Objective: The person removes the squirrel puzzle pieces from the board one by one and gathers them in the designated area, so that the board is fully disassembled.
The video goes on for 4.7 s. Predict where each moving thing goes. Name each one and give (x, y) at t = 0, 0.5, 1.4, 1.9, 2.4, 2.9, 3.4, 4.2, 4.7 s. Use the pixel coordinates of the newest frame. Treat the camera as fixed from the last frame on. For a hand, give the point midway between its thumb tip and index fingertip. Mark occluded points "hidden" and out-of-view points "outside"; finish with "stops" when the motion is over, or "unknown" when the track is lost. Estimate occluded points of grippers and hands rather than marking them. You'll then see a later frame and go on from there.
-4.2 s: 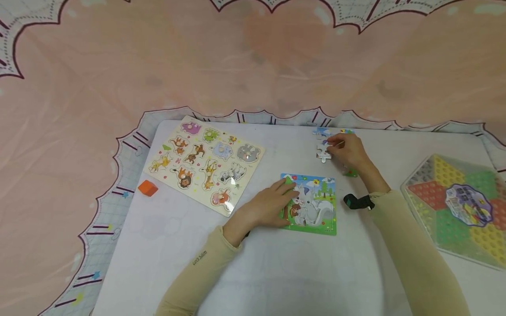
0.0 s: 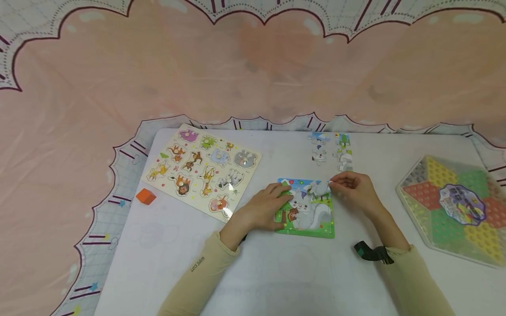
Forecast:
squirrel body puzzle piece: (320, 189) (320, 173) stops
right hand: (325, 183) (326, 171) (326, 173) (310, 178) (294, 213) (290, 215) (293, 202) (287, 192) (285, 191)

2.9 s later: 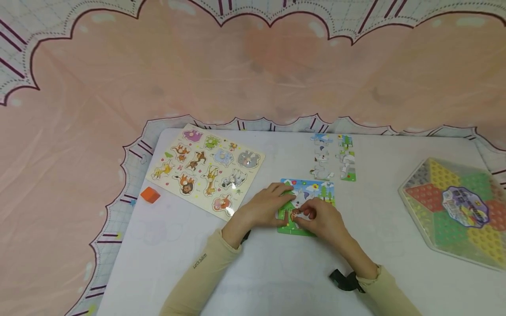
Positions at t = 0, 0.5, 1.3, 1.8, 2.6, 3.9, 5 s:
treetop and sky corner puzzle piece: (291, 186) (291, 186) (291, 186) (291, 186) (290, 189) (291, 188) (300, 159)
right hand: (293, 215) (296, 202) (290, 193) (287, 191) (287, 195) (284, 189) (297, 154)

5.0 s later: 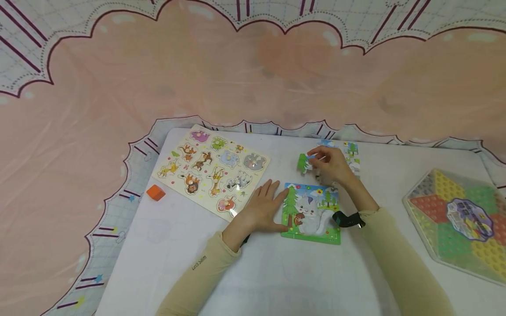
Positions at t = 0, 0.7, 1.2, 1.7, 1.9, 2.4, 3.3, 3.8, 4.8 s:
treetop and sky corner puzzle piece: (306, 163) (309, 143) stops
right hand: (303, 158) (306, 139) (306, 139) (305, 141) (305, 141) (308, 137) (296, 206) (294, 211) (293, 214)

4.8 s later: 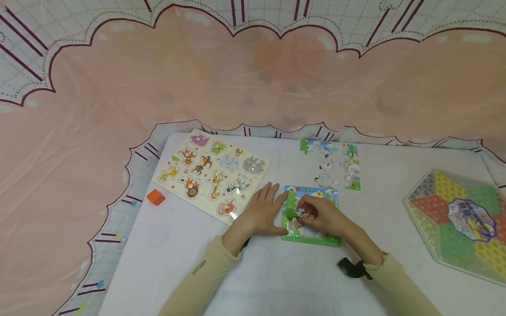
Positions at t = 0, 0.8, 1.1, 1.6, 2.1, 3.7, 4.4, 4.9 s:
green tree edge puzzle piece: (293, 214) (295, 216) (294, 211) (296, 202) (307, 165) stops
right hand: (293, 216) (292, 220) (294, 214) (299, 199) (308, 164) (306, 160) (303, 164) (305, 165)

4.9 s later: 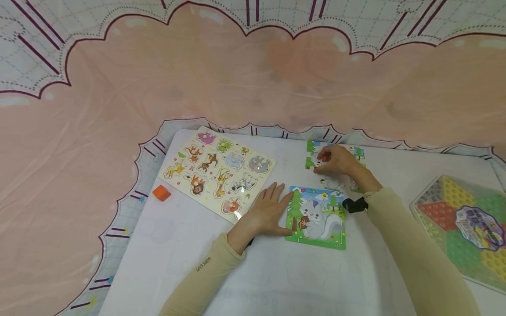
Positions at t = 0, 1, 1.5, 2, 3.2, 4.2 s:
tree trunk corner puzzle piece: (296, 232) (296, 232) (296, 232) (299, 229) (313, 177) (312, 180)
right hand: (311, 166) (299, 209) (292, 227) (295, 222) (309, 170) (307, 174)

